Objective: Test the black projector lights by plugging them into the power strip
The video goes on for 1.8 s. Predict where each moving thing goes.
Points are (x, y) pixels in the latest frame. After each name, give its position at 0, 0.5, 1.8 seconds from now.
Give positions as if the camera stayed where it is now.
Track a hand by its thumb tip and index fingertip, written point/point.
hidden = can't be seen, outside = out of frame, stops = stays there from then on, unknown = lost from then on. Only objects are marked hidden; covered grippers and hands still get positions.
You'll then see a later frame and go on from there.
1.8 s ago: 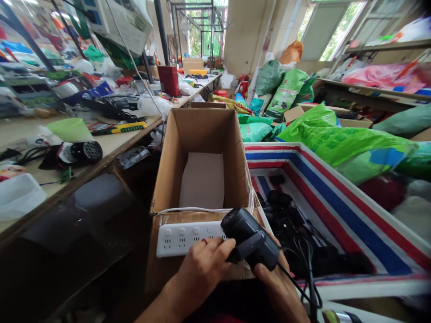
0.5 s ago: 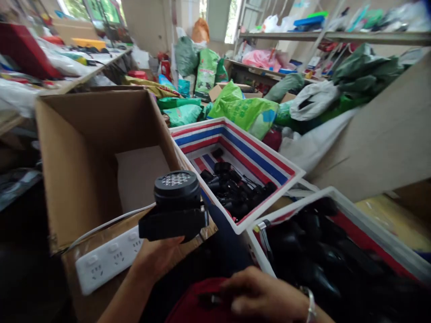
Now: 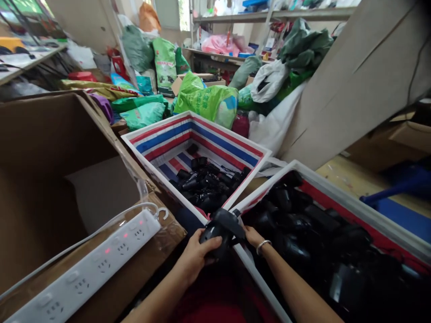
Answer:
black projector light with bracket: (222, 233) (231, 229) (224, 230)
small yellow-tipped hammer: (241, 223) (259, 223) (258, 216)
left hand: (221, 237)/(213, 234) (232, 235)/(221, 231) (222, 236)/(218, 232)
right hand: (238, 224)/(239, 227) (262, 237)/(261, 238) (265, 230)/(262, 220)

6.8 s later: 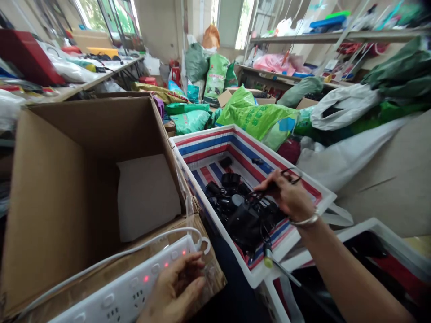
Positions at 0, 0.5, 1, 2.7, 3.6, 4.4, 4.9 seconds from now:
black projector light with bundled cord: (245, 224) (245, 256) (205, 260) outside outside outside (90, 314)
left hand: (204, 276)/(202, 256) (217, 241)/(237, 226) (197, 282)/(195, 226) outside outside outside outside

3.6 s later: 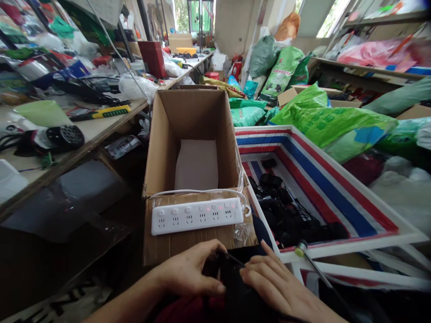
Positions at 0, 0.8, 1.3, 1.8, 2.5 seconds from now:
black projector light with bundled cord: (239, 283) (204, 238) (197, 200) (195, 187) (194, 179)
left hand: (226, 306)/(229, 267) (180, 237)/(179, 217) (176, 217)/(175, 201) (182, 203)/(178, 193) (187, 185)/(182, 175)
right hand: (263, 297)/(237, 286) (262, 295)/(259, 291) (236, 216)/(232, 216) (230, 209)/(227, 210) (231, 215)/(222, 215)

